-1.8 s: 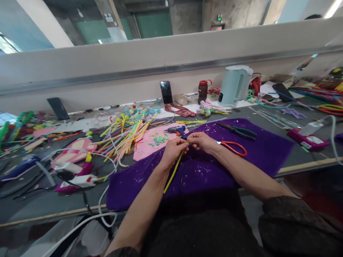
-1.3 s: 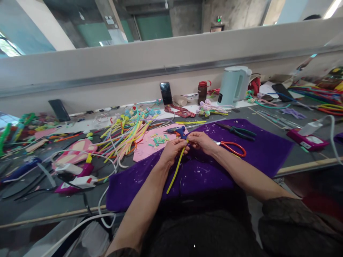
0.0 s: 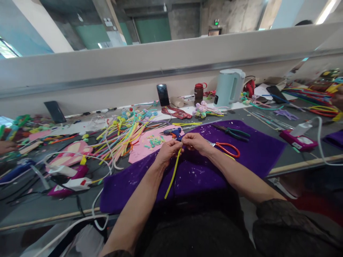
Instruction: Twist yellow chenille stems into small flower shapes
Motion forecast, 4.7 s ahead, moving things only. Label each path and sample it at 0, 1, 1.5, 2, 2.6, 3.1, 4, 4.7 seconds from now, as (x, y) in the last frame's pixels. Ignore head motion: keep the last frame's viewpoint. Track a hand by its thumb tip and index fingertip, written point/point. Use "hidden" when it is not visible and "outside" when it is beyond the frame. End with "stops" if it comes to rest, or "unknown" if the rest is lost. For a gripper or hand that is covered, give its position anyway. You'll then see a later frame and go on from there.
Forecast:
yellow chenille stem: (175, 170) (177, 172) (177, 173) (176, 172) (184, 167) (187, 164) (186, 165) (191, 161)
left hand: (183, 144)/(182, 147) (184, 147)/(183, 148) (184, 146)/(182, 148) (184, 145)/(182, 147) (181, 144)/(180, 145) (178, 141)/(176, 141) (176, 140)/(175, 140) (174, 140)/(174, 139)
right hand: (182, 142)/(184, 143) (183, 143)/(184, 145) (183, 142)/(185, 145) (182, 142)/(185, 144) (181, 138)/(183, 143) (178, 146)/(180, 147) (177, 149)/(179, 149) (178, 149)/(180, 149)

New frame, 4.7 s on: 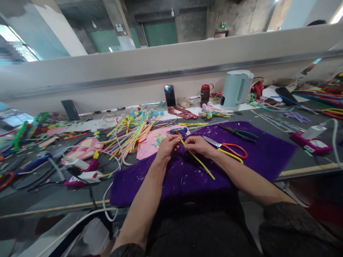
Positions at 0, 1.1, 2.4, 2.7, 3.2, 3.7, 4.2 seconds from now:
yellow chenille stem: (198, 159) (185, 165) (187, 163) (187, 161) (192, 159) (193, 160) (177, 168)
left hand: (181, 138)/(181, 137) (182, 139)/(182, 139) (183, 138)/(182, 140) (181, 136)/(179, 138) (178, 135)/(179, 133) (182, 139)/(181, 139) (185, 142)/(184, 146)
right hand: (185, 147)/(187, 147) (188, 140)/(188, 141) (185, 141)/(183, 138) (182, 145)/(184, 146) (183, 144)/(184, 147) (184, 144)/(183, 148) (187, 141)/(182, 139)

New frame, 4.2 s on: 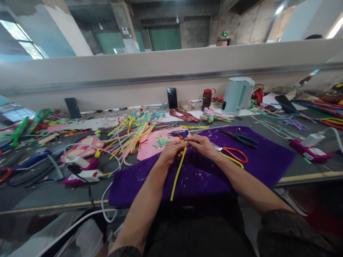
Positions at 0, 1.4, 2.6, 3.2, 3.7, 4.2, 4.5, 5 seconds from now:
yellow chenille stem: (178, 170) (185, 168) (186, 171) (192, 161) (194, 163) (192, 162) (192, 163) (195, 163)
left hand: (187, 144)/(186, 148) (188, 143)/(186, 147) (189, 146)/(187, 149) (182, 139)/(182, 140) (183, 141)/(182, 140) (180, 139)/(180, 140) (181, 140)/(181, 141) (185, 143)/(184, 143)
right hand: (189, 143)/(184, 141) (189, 141)/(185, 138) (189, 144)/(185, 144) (185, 146)/(186, 149) (184, 148)/(186, 151) (186, 142)/(184, 150) (184, 150)/(184, 152) (184, 148)/(188, 153)

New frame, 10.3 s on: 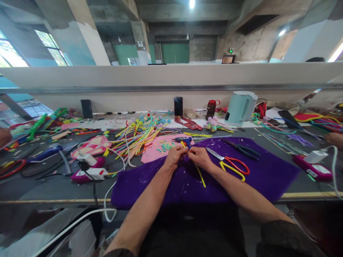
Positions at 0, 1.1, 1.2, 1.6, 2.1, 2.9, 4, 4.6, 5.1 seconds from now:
yellow chenille stem: (196, 166) (195, 167) (195, 169) (195, 169) (194, 171) (195, 169) (208, 115) (196, 134) (197, 134)
left hand: (189, 148)/(185, 153) (185, 146)/(185, 147) (185, 146)/(185, 147) (184, 147)/(185, 149) (184, 147)/(184, 148) (186, 148)/(186, 151) (199, 158)/(198, 162) stops
right hand: (189, 153)/(191, 158) (186, 154)/(189, 158) (186, 155)/(189, 159) (185, 156)/(189, 159) (184, 156)/(187, 160) (186, 154)/(189, 158) (206, 114)/(209, 115) (195, 132)/(195, 132) (198, 132)/(198, 133)

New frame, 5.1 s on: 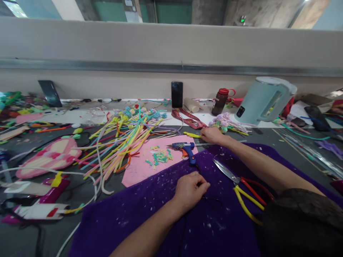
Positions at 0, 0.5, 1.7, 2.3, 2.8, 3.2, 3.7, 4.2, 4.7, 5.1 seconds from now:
yellow chenille stem: (202, 137) (209, 138) (213, 142) stops
left hand: (207, 184)/(207, 189) (208, 185)/(207, 190) (199, 185)/(200, 182) (142, 165)/(145, 162) (145, 167)/(146, 158) (155, 157)/(152, 153) (163, 161)/(161, 152) (124, 154)/(129, 147) (122, 160)/(124, 156) (114, 158)/(117, 157)
right hand: (203, 136)/(203, 136) (208, 135)/(207, 135) (233, 193)/(230, 183) (232, 190)/(228, 182) (232, 190)/(228, 182) (232, 189)/(227, 182) (232, 188)/(226, 183) (217, 190)/(212, 181) (158, 167)/(160, 163) (136, 148)/(133, 145)

